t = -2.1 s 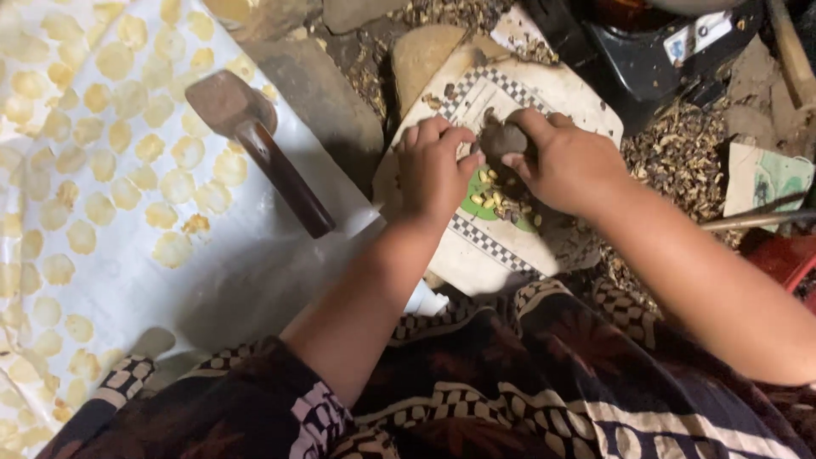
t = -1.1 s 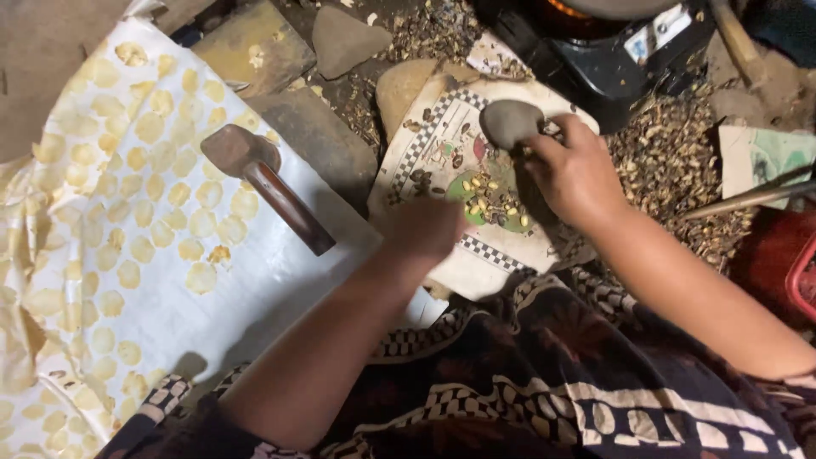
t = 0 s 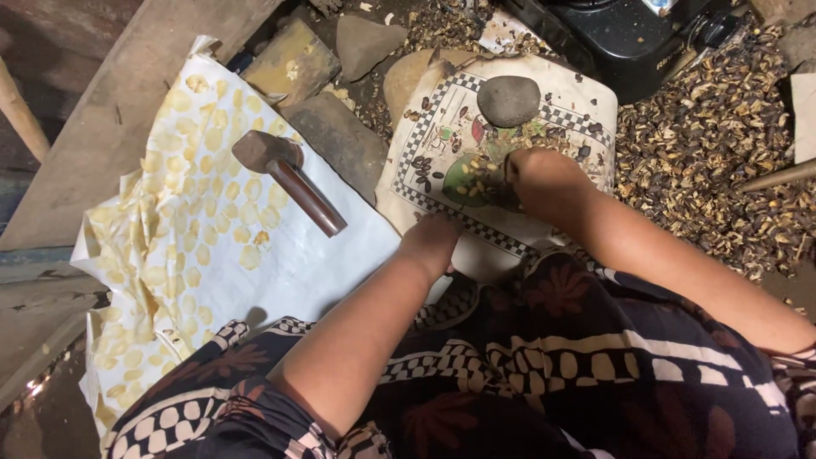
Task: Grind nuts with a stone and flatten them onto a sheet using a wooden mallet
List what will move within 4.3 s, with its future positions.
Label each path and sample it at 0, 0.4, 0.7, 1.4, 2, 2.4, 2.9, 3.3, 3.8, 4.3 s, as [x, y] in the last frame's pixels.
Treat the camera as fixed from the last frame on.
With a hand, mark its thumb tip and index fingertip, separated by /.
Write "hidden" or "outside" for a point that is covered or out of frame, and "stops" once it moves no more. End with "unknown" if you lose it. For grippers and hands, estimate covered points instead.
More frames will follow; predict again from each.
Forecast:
left hand: [451, 266]/[449, 236] [450, 263]/[452, 230] [468, 234]/[458, 216] [492, 225]/[489, 217] [469, 195]/[487, 199] [475, 202]/[487, 193] [489, 209]/[489, 195] [498, 214]/[491, 203] [498, 221]/[494, 213] [476, 202]/[475, 191]
right hand: [513, 177]/[519, 178] [498, 178]/[499, 178] [486, 199]/[494, 196] [487, 214]/[500, 237] [483, 216]/[485, 199] [484, 210]/[489, 209] [487, 196]/[496, 207] [494, 193]/[506, 221] [492, 208]/[516, 239] [547, 164]/[545, 159]

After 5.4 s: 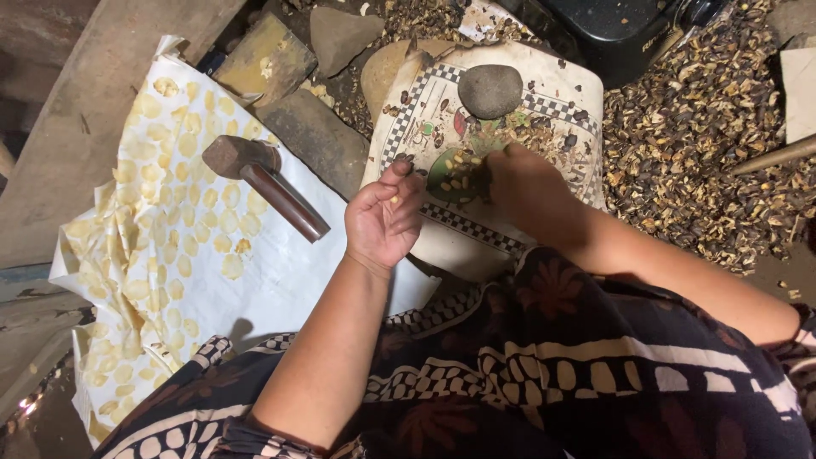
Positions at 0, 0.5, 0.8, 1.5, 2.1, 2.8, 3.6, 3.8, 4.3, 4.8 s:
handful of pale yellow nut kernels: [456, 170] [456, 170] [456, 170] [456, 170] [456, 170] [456, 170] [408, 194] [415, 197] [222, 189] hidden
left hand: [393, 187]/[405, 164] [443, 188]/[459, 187] [406, 183]/[415, 168] [431, 192]/[442, 185] [416, 185]/[434, 177] [422, 179]/[429, 183] [403, 179]/[408, 173] [412, 173]/[426, 175] [241, 154]/[256, 159] [226, 240]/[220, 231]
right hand: [491, 174]/[499, 173] [481, 163]/[481, 159] [475, 159]/[479, 155] [464, 155]/[469, 152] [452, 165]/[451, 163] [469, 187]/[476, 178] [460, 191]/[460, 178] [454, 195]/[454, 179] [325, 198]/[324, 184] [253, 200]/[273, 181]

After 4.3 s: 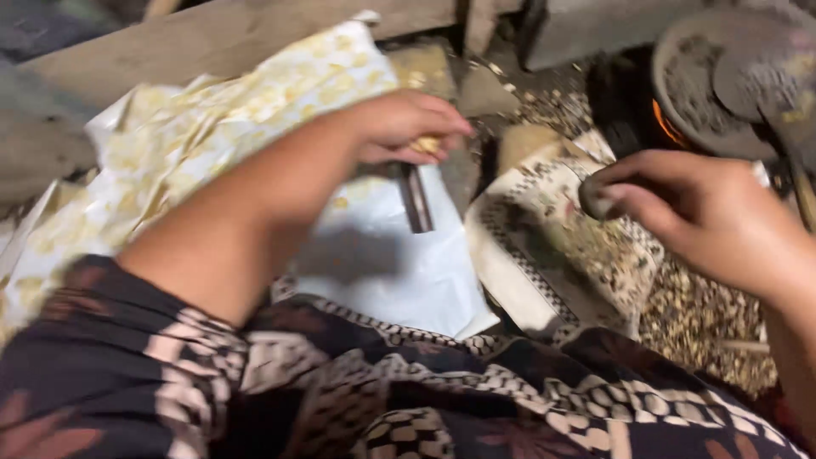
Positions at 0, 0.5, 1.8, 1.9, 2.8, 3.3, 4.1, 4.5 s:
mallet with dark brown handle: [413, 194] [411, 146] [408, 130] [414, 128] [459, 70] [428, 122] [390, 191] [401, 149]
handful of pale yellow nut kernels: [427, 144] hidden [318, 177] [317, 178] [315, 186] hidden hidden [324, 182]
left hand: [462, 129]/[465, 138] [331, 183]/[333, 172] [319, 178]/[311, 166] [322, 181]/[312, 168] [405, 142]/[402, 149] [317, 180]/[317, 172] [349, 185]/[342, 169] [318, 186]/[311, 175]
right hand: [609, 195]/[594, 186] [392, 165]/[412, 159] [395, 150]/[412, 144] [401, 143]/[420, 134] [450, 103]/[454, 97] [417, 142]/[433, 140] [393, 204]/[413, 204] [383, 169]/[405, 168]

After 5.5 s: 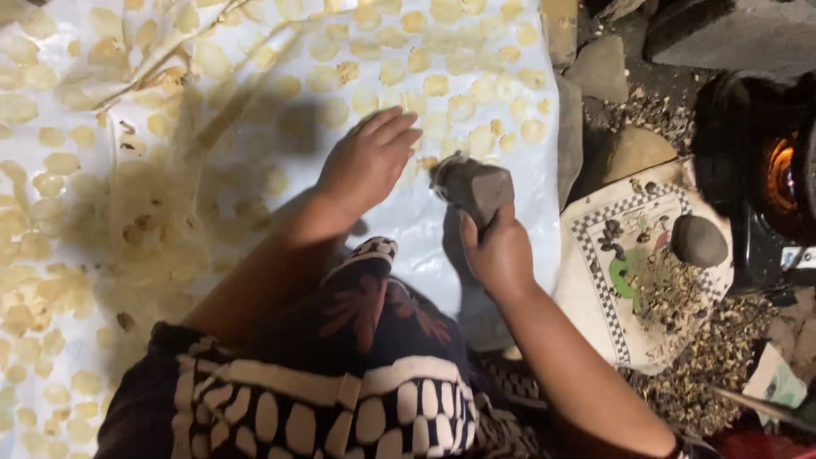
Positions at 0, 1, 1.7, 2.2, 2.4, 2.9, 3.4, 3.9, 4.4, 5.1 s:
mallet with dark brown handle: [479, 204] [459, 198] [486, 59] [426, 138] [425, 160] [419, 124] [468, 70] [388, 148] [377, 134] [352, 152]
left hand: [415, 155]/[420, 140] [334, 170]/[327, 158] [366, 145]/[359, 142] [314, 155]/[312, 145] [328, 153]/[326, 148] [340, 153]/[336, 144] [350, 146]/[351, 139] [311, 178]/[306, 159] [320, 169]/[311, 165] [290, 176]/[290, 165]
right hand: [466, 223]/[497, 221] [447, 214]/[474, 211] [445, 91]/[461, 122] [411, 164]/[442, 158] [409, 177]/[438, 170] [415, 148]/[425, 147] [431, 99]/[450, 139] [381, 175]/[413, 165] [372, 161]/[399, 153] [348, 177]/[375, 158]

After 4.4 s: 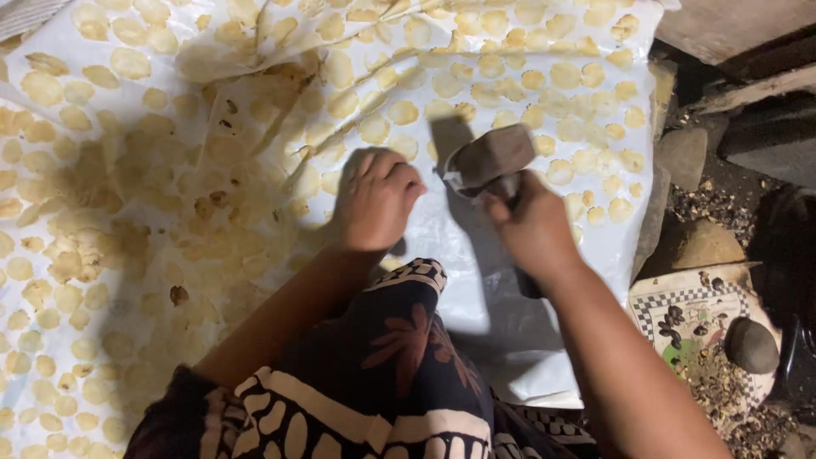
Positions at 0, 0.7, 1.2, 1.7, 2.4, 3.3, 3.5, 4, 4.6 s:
mallet with dark brown handle: [497, 176] [465, 187] [642, 140] [479, 159] [450, 174] [459, 159] [568, 150] [425, 151] [492, 279]
left hand: [422, 192]/[415, 187] [395, 194]/[399, 183] [434, 179]/[425, 175] [373, 194]/[372, 177] [380, 187]/[374, 178] [402, 199]/[399, 178] [394, 198]/[392, 164] [340, 193]/[342, 158] [338, 179]/[346, 168]
right hand: [487, 200]/[511, 198] [458, 210]/[484, 197] [495, 211]/[506, 224] [465, 196]/[493, 189] [474, 216]/[493, 205] [452, 194]/[468, 212] [485, 201]/[481, 250] [411, 196]/[448, 192] [483, 305]/[509, 279]

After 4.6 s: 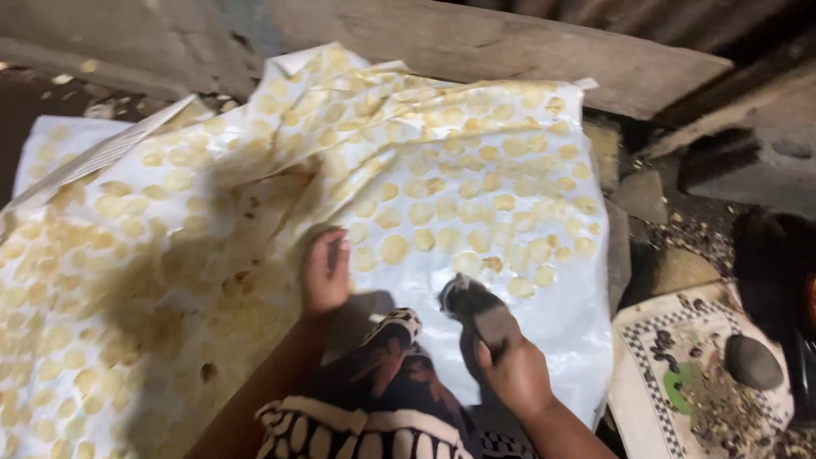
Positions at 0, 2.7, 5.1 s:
mallet with dark brown handle: [482, 319] [536, 291] [536, 291]
left hand: [339, 247]/[345, 238] [544, 429]/[572, 372] [511, 370]/[531, 368]
right hand: [479, 344]/[499, 318] outside outside

